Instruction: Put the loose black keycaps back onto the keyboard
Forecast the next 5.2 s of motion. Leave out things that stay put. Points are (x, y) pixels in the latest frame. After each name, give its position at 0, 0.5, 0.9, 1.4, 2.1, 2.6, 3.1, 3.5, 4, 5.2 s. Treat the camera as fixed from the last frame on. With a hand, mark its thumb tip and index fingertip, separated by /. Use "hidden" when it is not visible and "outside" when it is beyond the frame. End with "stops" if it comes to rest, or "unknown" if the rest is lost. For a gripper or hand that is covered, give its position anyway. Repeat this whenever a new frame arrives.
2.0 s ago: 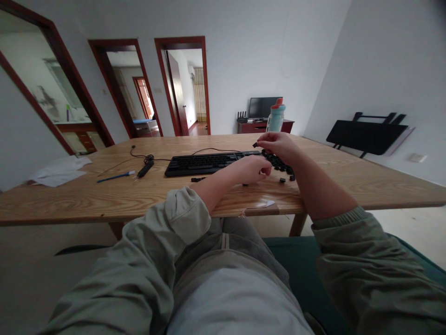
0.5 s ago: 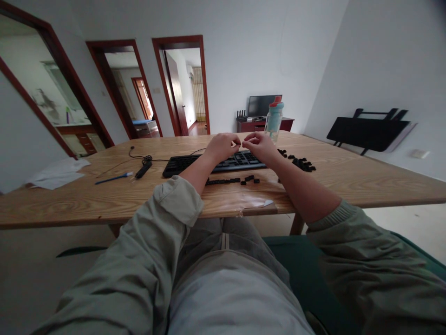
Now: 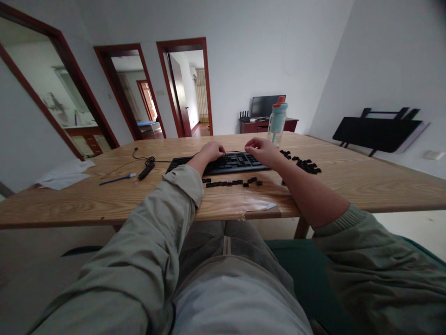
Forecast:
black keycap: (259, 183) (259, 183) (259, 183) (259, 183) (259, 183) (259, 183) (259, 183) (259, 183) (258, 181) (240, 157)
left hand: (223, 156)/(225, 155) (225, 155)/(225, 155) (222, 156)/(224, 155) (223, 156)/(224, 155) (220, 159)/(226, 158) (217, 157)/(227, 153) (198, 151)/(206, 142) (197, 153)/(203, 149) (202, 150)/(207, 143) (237, 158)/(239, 158)
right hand: (246, 149)/(246, 150) (245, 150)/(245, 152) (244, 151)/(244, 152) (244, 151)/(243, 154) (244, 153)/(244, 155) (246, 153)/(246, 154) (256, 178)/(255, 175) (258, 181)/(261, 180) (258, 183)/(261, 182) (240, 156)/(240, 160)

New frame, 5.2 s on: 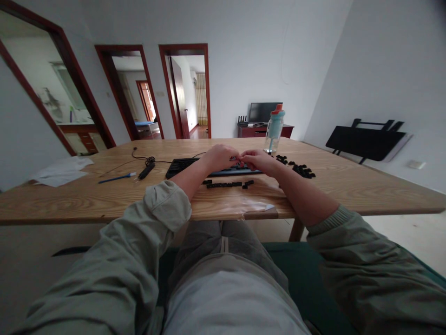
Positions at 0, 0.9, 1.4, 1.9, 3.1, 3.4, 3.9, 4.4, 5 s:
black keycap: (240, 159) (218, 155) (218, 156) hidden hidden hidden hidden hidden hidden
black keycap: (252, 181) (252, 181) (252, 181) (252, 181) (252, 181) (252, 181) (252, 181) (252, 175) (244, 155)
left hand: (237, 160)/(238, 161) (219, 158)/(220, 157) (219, 158)/(220, 157) (215, 160)/(220, 160) unknown
right hand: (240, 159)/(240, 162) (242, 160)/(238, 160) (242, 161)/(238, 161) (241, 164)/(238, 163) (244, 166)/(242, 166) (251, 175)/(245, 172) (249, 182)/(247, 179) (250, 176)/(252, 176) (243, 158)/(243, 159)

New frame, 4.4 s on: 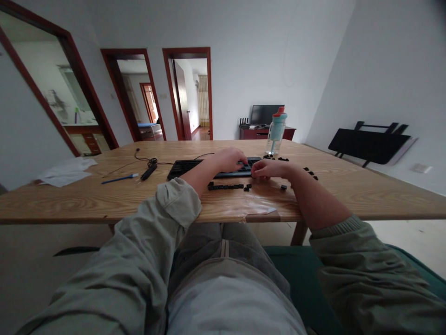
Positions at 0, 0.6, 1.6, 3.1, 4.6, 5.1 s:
black keycap: (253, 178) (246, 157) (217, 156) (216, 158) hidden hidden
left hand: (242, 166)/(247, 165) (245, 160)/(247, 161) (216, 158)/(218, 157) (215, 160)/(218, 160) (214, 166)/(218, 164) (214, 164)/(220, 161)
right hand: (251, 178)/(254, 178) (244, 161)/(245, 161) (245, 159)/(242, 157) (243, 166)/(240, 164) (242, 169)/(240, 168) (243, 169)/(241, 168)

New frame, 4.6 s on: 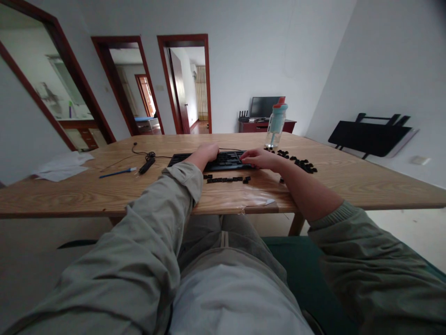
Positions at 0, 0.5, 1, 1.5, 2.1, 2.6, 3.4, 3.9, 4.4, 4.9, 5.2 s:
black keycap: (247, 178) (247, 178) (247, 178) (247, 178) (248, 177) (227, 148) (211, 152) stops
left hand: (213, 159)/(217, 157) (213, 157)/(219, 155) (222, 157)/(227, 155) (225, 160)/(231, 158) (247, 178)/(246, 180) (227, 149)/(228, 149) (212, 154)/(214, 154) stops
right hand: (242, 162)/(240, 161) (243, 162)/(240, 161) (244, 162)/(241, 162) (246, 159)/(244, 160) (250, 154)/(249, 157) (251, 154)/(249, 157) (247, 159)/(244, 159) stops

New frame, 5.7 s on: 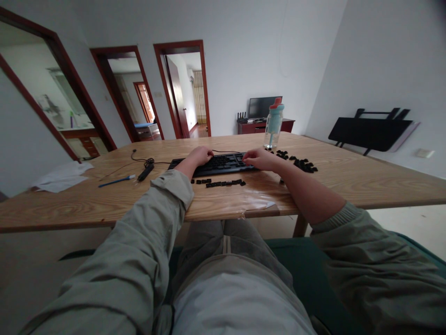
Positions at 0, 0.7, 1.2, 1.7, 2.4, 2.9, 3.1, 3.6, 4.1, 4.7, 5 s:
black keycap: (242, 183) (242, 183) (242, 183) (242, 183) (242, 183) (242, 183) (242, 183) (242, 183) (242, 183) (242, 182) (252, 186)
left hand: (210, 157)/(212, 157) (209, 162)/(213, 161) (209, 162)/(214, 160) (207, 158)/(214, 159) (206, 161)/(214, 163) (204, 160)/(219, 157) (214, 157)/(224, 153) (235, 163)/(231, 157) (233, 162)/(226, 159) (244, 187)/(246, 185) (252, 188)/(253, 189)
right hand: (244, 162)/(242, 164) (244, 163)/(243, 165) (245, 164)/(244, 166) (244, 166)/(243, 168) (241, 161)/(233, 157) (246, 159)/(241, 157) (241, 164)/(236, 165) (239, 146)/(238, 150) (245, 149)/(244, 153) stops

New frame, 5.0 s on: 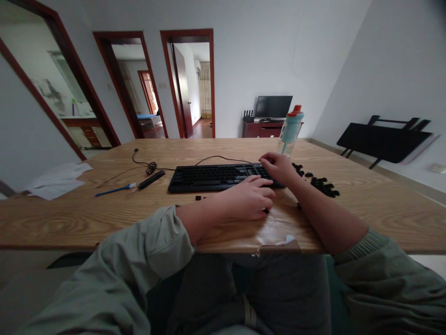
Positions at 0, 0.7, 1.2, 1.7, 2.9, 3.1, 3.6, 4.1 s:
black keycap: (266, 210) (209, 162) (210, 168) (209, 167) (211, 167) (211, 167) hidden hidden
left hand: (266, 213)/(267, 213) (212, 166)/(213, 163) (213, 170)/(216, 167) (212, 171)/(214, 166) (213, 167)/(215, 167) (213, 168)/(216, 167) (210, 174)/(216, 172) (208, 169)/(215, 166)
right hand: (261, 161)/(259, 164) (260, 165)/(259, 168) (262, 164)/(261, 168) (261, 165)/(261, 169) (261, 167)/(260, 172) stops

